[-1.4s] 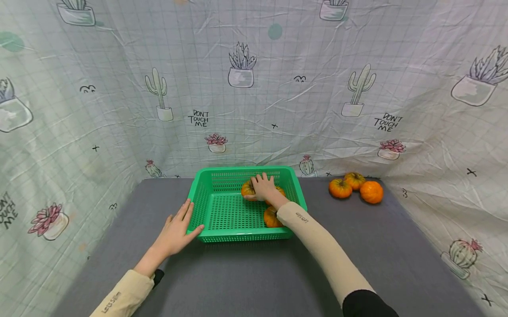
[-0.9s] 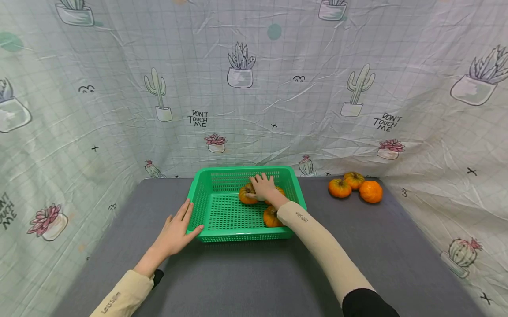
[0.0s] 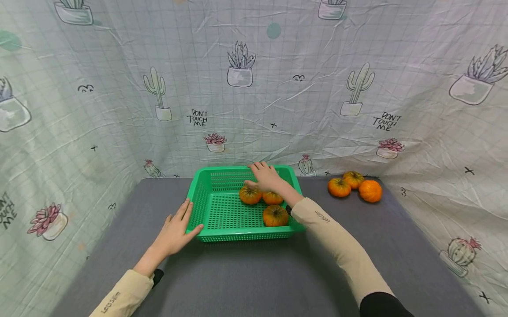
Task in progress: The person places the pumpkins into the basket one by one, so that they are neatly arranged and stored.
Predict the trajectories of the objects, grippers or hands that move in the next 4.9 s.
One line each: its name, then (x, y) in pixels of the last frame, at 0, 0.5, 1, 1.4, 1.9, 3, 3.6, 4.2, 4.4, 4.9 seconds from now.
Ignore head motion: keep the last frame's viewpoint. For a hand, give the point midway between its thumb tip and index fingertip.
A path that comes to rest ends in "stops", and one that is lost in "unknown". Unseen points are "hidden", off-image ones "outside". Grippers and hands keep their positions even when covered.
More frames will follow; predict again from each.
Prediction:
right hand: (244, 174) (261, 175) (293, 187) (312, 191) (334, 187) (339, 181) (337, 186) (336, 186) stops

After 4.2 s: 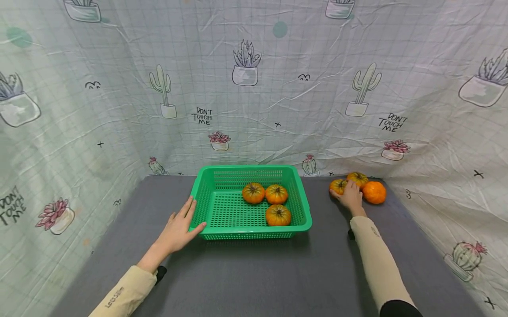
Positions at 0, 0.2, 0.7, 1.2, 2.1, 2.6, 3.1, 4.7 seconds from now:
small orange pumpkin: (341, 188) (340, 188) (339, 186) (334, 188) (323, 185) (312, 183) (293, 183) (247, 194)
right hand: (339, 187) (339, 186) (338, 184) (332, 185) (321, 184) (308, 181) (288, 181) (240, 195)

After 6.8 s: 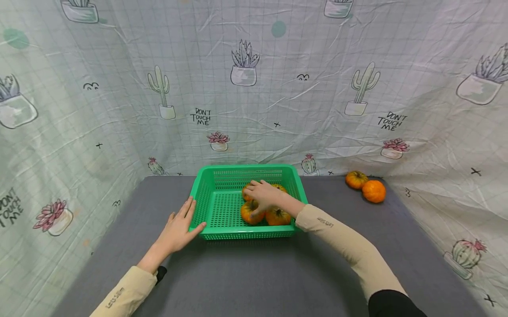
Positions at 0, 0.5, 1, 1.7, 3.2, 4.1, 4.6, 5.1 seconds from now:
right hand: (244, 206) (247, 195) (273, 193) (317, 198) (365, 192) (368, 193) (372, 194) (373, 196)

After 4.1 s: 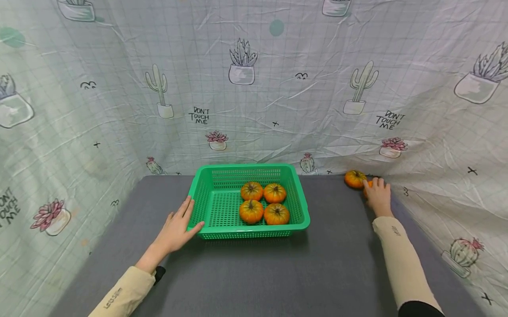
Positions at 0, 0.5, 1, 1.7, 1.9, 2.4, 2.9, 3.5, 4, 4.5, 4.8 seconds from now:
small orange pumpkin: (373, 189) (377, 193) (379, 196) (375, 197) (370, 195) (355, 194) (337, 191) (313, 185) (296, 183) (274, 178) (262, 174)
right hand: (366, 192) (370, 193) (371, 195) (367, 197) (363, 196) (349, 195) (332, 190) (309, 186) (290, 184) (268, 178) (255, 173)

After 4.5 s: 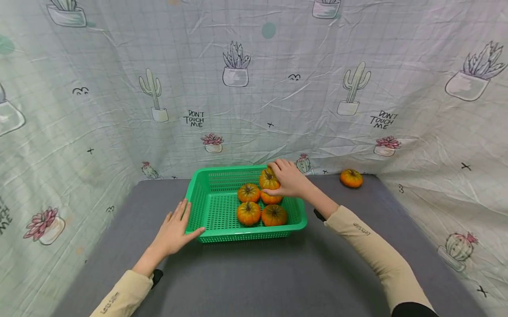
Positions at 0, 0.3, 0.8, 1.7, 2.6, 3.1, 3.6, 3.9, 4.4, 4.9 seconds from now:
small orange pumpkin: (270, 180) (258, 175) (245, 168) (230, 177) (226, 188) (226, 191) (226, 196) stops
right hand: (264, 179) (251, 174) (238, 166) (223, 174) (218, 186) (219, 189) (219, 190) (219, 190) (221, 185) (221, 178)

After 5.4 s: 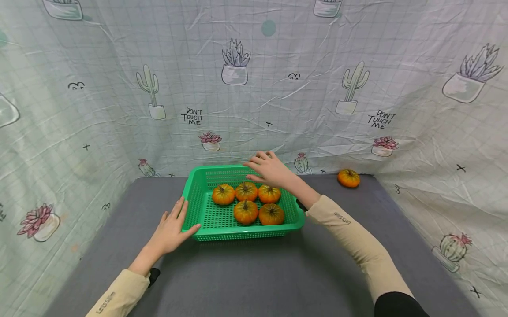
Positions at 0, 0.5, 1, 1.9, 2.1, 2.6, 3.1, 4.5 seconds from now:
small orange pumpkin: (348, 178) (348, 178) (348, 178) (348, 178) (349, 178) (349, 179) (347, 183) (342, 188)
right hand: (244, 172) (291, 182) (326, 182) (356, 180) (353, 177) (346, 176) (344, 181) (338, 186)

